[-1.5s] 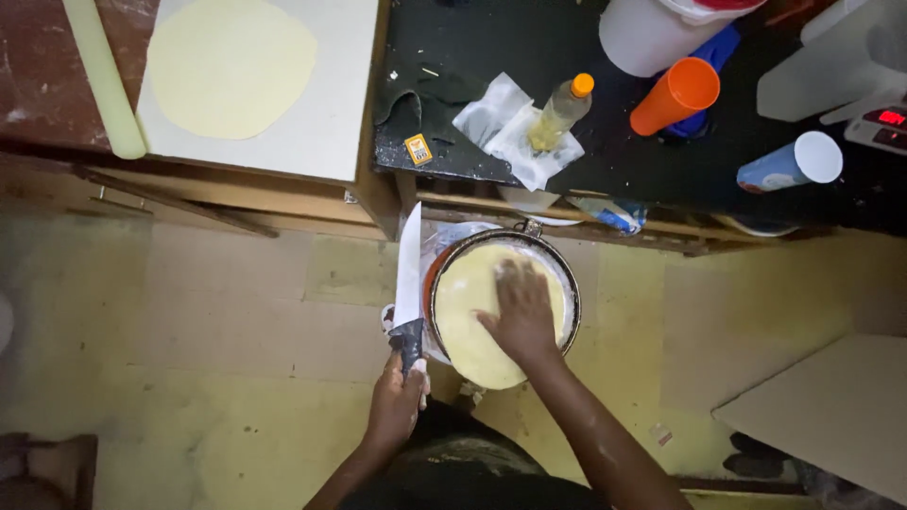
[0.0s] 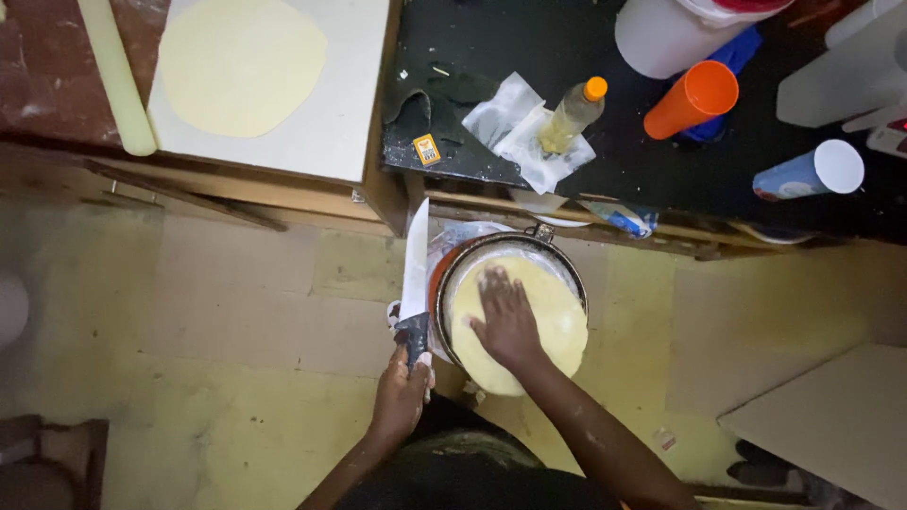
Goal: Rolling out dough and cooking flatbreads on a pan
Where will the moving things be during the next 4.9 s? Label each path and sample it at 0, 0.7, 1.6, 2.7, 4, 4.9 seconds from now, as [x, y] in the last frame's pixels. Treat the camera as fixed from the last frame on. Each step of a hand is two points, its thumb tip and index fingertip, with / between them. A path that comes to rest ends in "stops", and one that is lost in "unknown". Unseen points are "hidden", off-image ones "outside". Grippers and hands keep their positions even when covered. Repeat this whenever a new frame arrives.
large knife with black handle: [415, 288] [408, 291] [435, 297] [630, 369] [599, 377] [446, 303]
round pale partly cooked flatbread: [519, 324] [508, 318] [511, 320] [506, 310] stops
left hand: [423, 360]/[428, 347] [419, 363]/[424, 360] [453, 372]/[453, 364] [515, 330]/[532, 294] [531, 314]/[519, 277] [467, 365]/[471, 346]
right hand: [467, 319]/[481, 276] [467, 316]/[497, 272] [479, 318]/[497, 291] [653, 401]/[644, 398] [618, 403]/[611, 403] [488, 311]/[531, 281]

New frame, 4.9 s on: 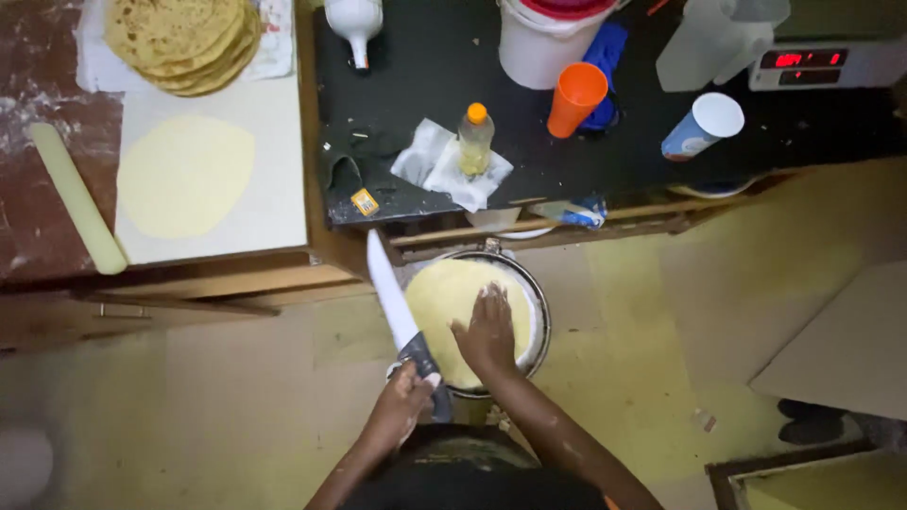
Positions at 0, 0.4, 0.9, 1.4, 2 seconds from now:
large knife with black handle: [404, 323] [323, 300] [310, 289] [308, 284] [313, 280]
left hand: [436, 375]/[439, 357] [345, 362]/[353, 350] [325, 347]/[335, 337] [319, 345]/[328, 329] [322, 342]/[336, 323]
right hand: [451, 322]/[483, 284] [447, 314]/[463, 280] [425, 298]/[458, 270] [433, 286]/[465, 263] [433, 295]/[466, 270]

